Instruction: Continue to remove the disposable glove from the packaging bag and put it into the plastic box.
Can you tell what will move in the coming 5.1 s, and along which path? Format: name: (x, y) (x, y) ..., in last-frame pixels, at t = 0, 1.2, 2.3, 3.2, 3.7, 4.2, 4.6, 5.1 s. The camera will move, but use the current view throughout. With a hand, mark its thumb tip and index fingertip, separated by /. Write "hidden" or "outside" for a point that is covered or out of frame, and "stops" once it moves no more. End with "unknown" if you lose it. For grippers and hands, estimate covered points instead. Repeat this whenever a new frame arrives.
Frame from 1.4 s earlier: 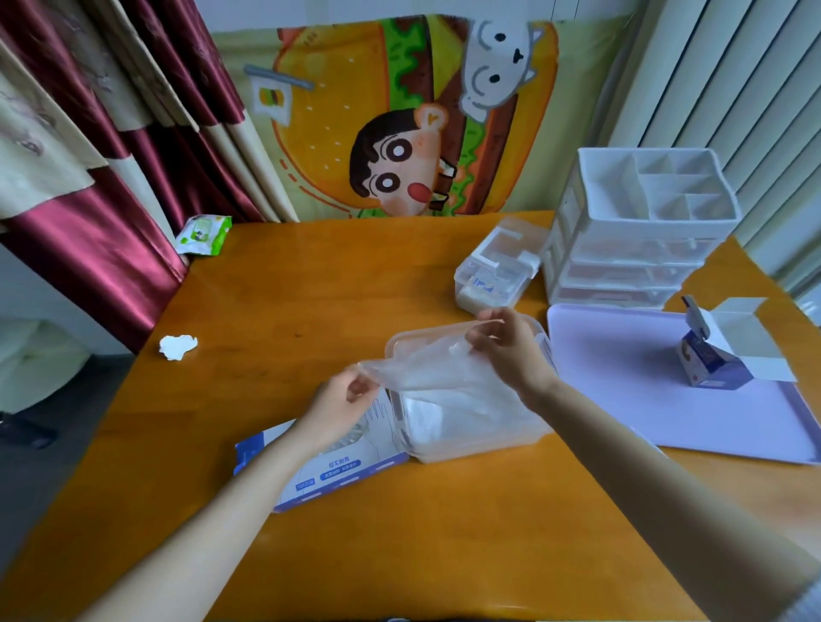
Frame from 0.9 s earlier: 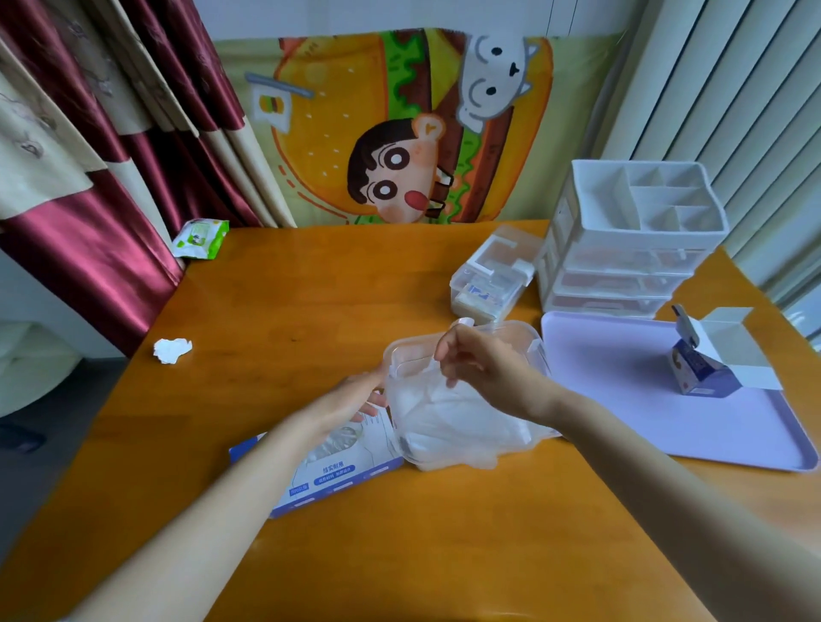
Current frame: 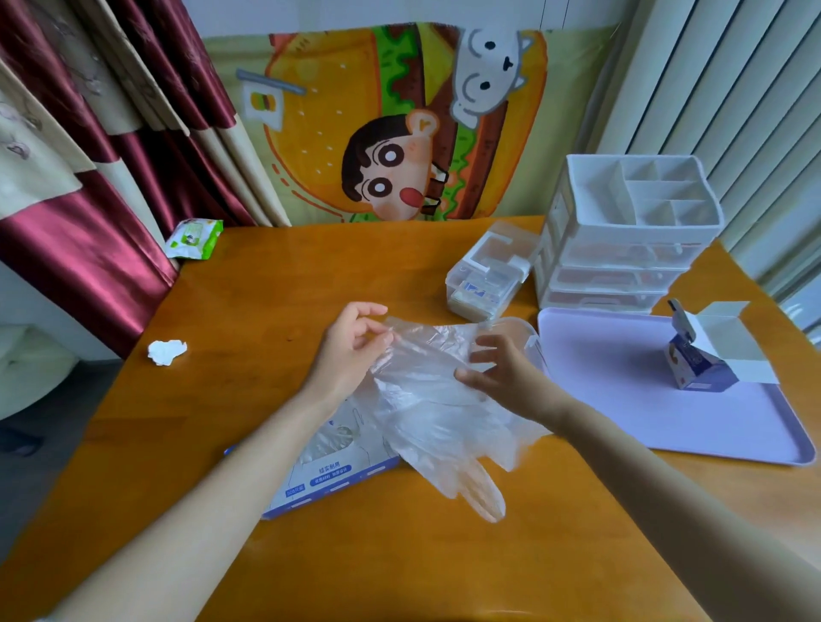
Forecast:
clear disposable glove: (436, 410) (461, 377) (457, 406) (460, 402) (460, 402) hidden hidden hidden
clear disposable glove: hidden (321, 427) (321, 427) (321, 427) (313, 431) (339, 365) (375, 403) (415, 424)
left hand: (394, 332)/(389, 308) (413, 417)/(418, 415) (407, 451)/(430, 412) (311, 424)/(305, 392) (328, 471)/(298, 411) (315, 460)/(306, 419) (399, 375)/(391, 362) (411, 361)/(412, 360)
right hand: (454, 372)/(469, 344) (498, 395)/(472, 402) (460, 445)/(461, 382) (348, 416)/(328, 396) (336, 415)/(331, 417) (375, 320)/(376, 331) (383, 362)/(389, 368) (422, 410)/(423, 413)

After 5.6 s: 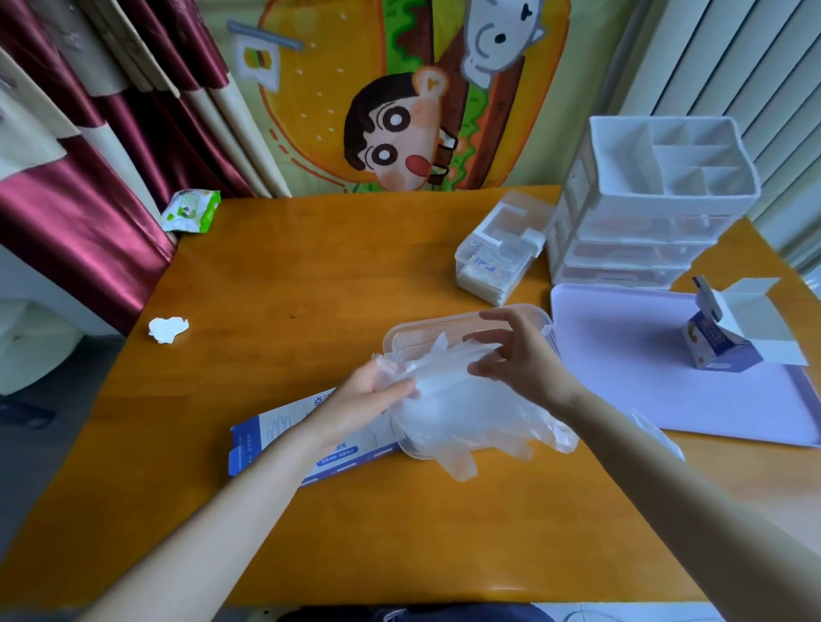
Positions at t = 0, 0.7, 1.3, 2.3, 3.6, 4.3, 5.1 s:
clear disposable glove: (468, 404) (482, 334) (465, 368) (469, 392) (468, 388) (468, 388) hidden
clear disposable glove: hidden hidden hidden hidden hidden (316, 429) (324, 392)
left hand: (420, 377)/(415, 371) (430, 295)/(431, 301) (423, 388)/(435, 389) (419, 438)/(441, 383) (327, 438)/(327, 420) (326, 464)/(311, 400) (324, 459)/(307, 399)
right hand: (469, 366)/(479, 318) (527, 285)/(510, 276) (497, 395)/(472, 392) (492, 416)/(469, 355) (349, 443)/(325, 416) (343, 419)/(331, 412) (337, 363)/(346, 372)

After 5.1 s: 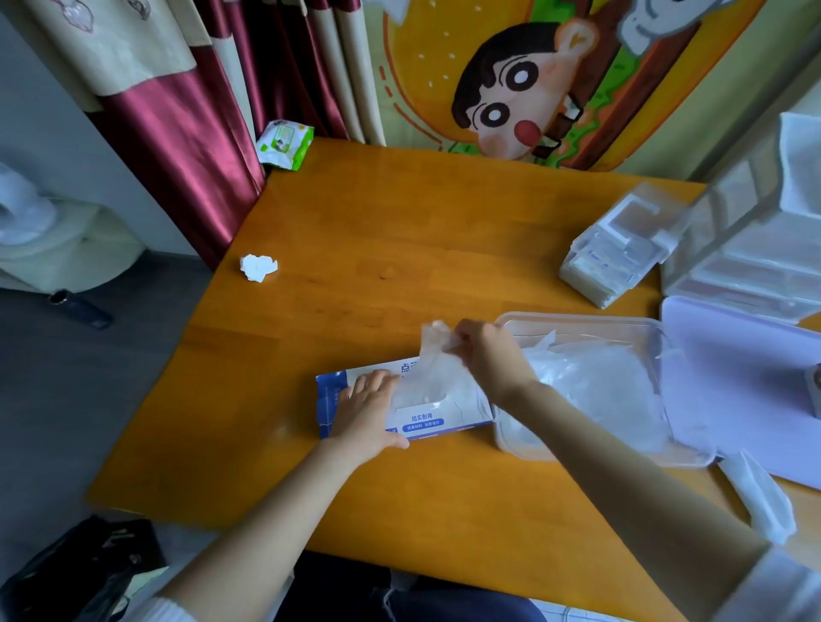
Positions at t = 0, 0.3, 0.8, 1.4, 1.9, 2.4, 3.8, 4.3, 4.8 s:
clear disposable glove: (434, 369) (465, 346) (520, 386) (584, 396) (608, 408) (607, 410) (570, 391) (560, 391) (563, 395)
left hand: (414, 432)/(401, 368) (419, 418)/(405, 362) (513, 352)/(502, 357) (539, 367)/(531, 360) (541, 357)/(533, 336) (581, 349)/(581, 349) (528, 383)/(546, 387) (510, 419)/(541, 378) (518, 398)/(539, 370)
right hand: (450, 343)/(460, 354) (495, 310)/(521, 328) (544, 347)/(564, 326) (615, 344)/(613, 353) (638, 364)/(631, 371) (640, 394)/(638, 388) (588, 393)/(576, 380) (581, 418)/(570, 358) (586, 410)/(583, 360)

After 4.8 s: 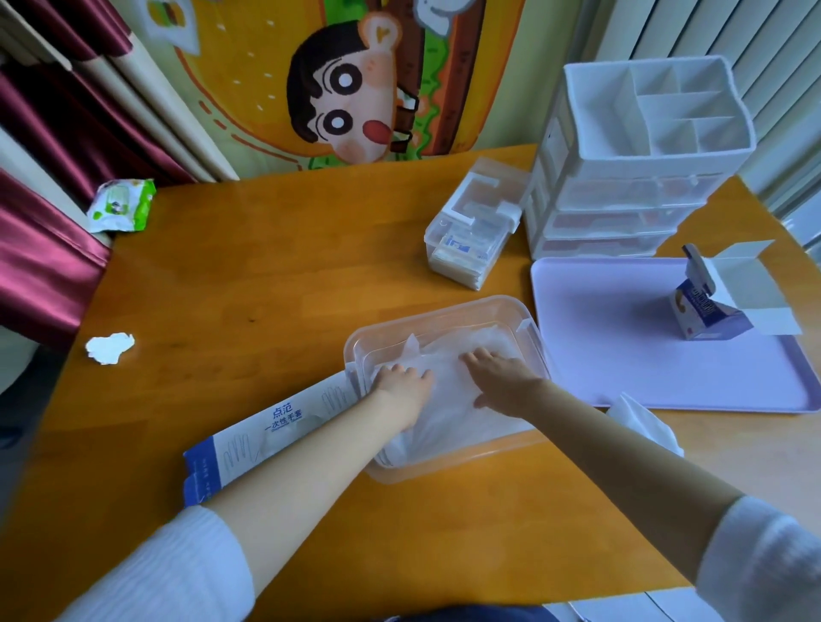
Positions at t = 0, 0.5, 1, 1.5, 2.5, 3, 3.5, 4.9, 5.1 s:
blue and white glove carton: (276, 433) (276, 433) (288, 445) (288, 446) (281, 461) (280, 473) stops
clear disposable glove: (449, 391) (468, 385) (468, 385) (468, 385) hidden hidden hidden hidden hidden
clear disposable glove: hidden hidden hidden (287, 444) (297, 388) (325, 361) (326, 428) (365, 439) (392, 445)
clear disposable glove: hidden hidden hidden hidden hidden hidden (283, 486) (329, 466) (317, 466)
left hand: (404, 409)/(422, 372) (295, 417)/(296, 384) (292, 468)/(281, 415) (291, 471)/(276, 415) (251, 434)/(255, 399) (318, 386)/(321, 387) (312, 405)/(325, 407) (310, 513)/(304, 496) (321, 501)/(299, 485)
right hand: (473, 400)/(462, 350) (353, 429)/(326, 409) (315, 439)/(298, 426) (306, 429)/(299, 429) (338, 334)/(341, 342) (317, 394)/(338, 375) (331, 393)/(331, 402) (381, 382)/(378, 395) (402, 375)/(399, 390)

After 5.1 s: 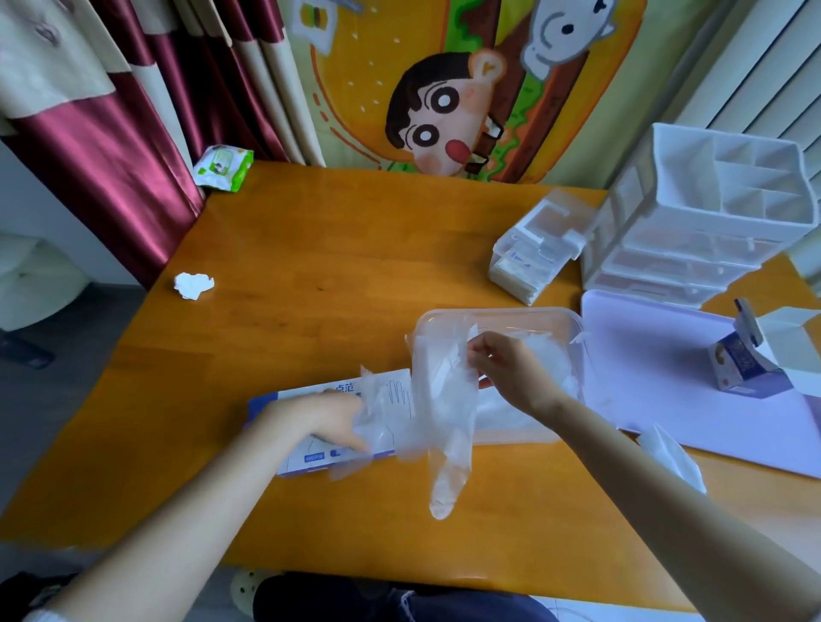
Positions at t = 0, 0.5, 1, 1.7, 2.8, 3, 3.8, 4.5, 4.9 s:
clear disposable glove: (452, 410) (495, 403) (513, 370) (536, 337) (522, 345) (515, 350) (499, 376) (510, 375) (510, 375)
left hand: (373, 450)/(353, 434) (469, 349)/(462, 352) (467, 319)/(464, 316) (519, 297)/(512, 302) (450, 361)/(461, 371) (439, 366)/(458, 370) (447, 411)/(469, 375) (469, 365)/(489, 344) (357, 402)/(340, 371)
right hand: (470, 353)/(469, 363) (502, 346)/(485, 343) (523, 327)/(517, 333) (528, 300)/(546, 268) (523, 389)/(493, 384) (500, 409)/(482, 399) (499, 404)/(496, 347) (500, 380)/(491, 355) (399, 416)/(371, 374)

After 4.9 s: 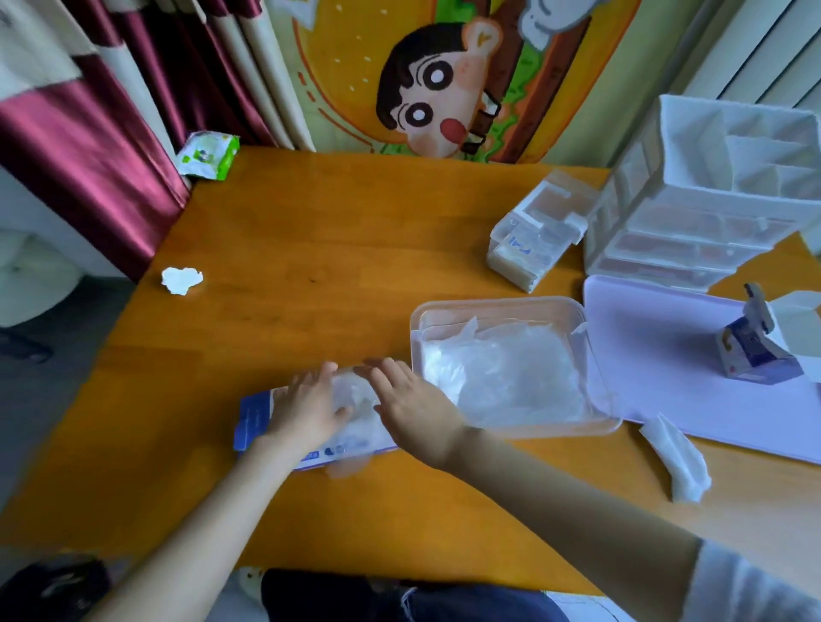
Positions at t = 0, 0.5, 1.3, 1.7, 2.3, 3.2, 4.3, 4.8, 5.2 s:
clear disposable glove: (353, 417) (366, 406) (476, 318) (495, 348) (544, 244) (508, 370) (496, 379) stops
left hand: (352, 399)/(334, 366) (363, 358)/(365, 365) (391, 319)/(388, 293) (488, 307)/(498, 275) (511, 266)/(507, 270) (449, 374)/(475, 362) (473, 354)/(481, 327) (337, 430)/(329, 384) (343, 446)/(331, 385)
right hand: (395, 413)/(364, 371) (374, 373)/(389, 378) (513, 308)/(511, 307) (510, 316)/(508, 313) (605, 284)/(589, 265) (539, 353)/(515, 348) (497, 357)/(480, 336) (362, 416)/(342, 392) (362, 403)/(352, 401)

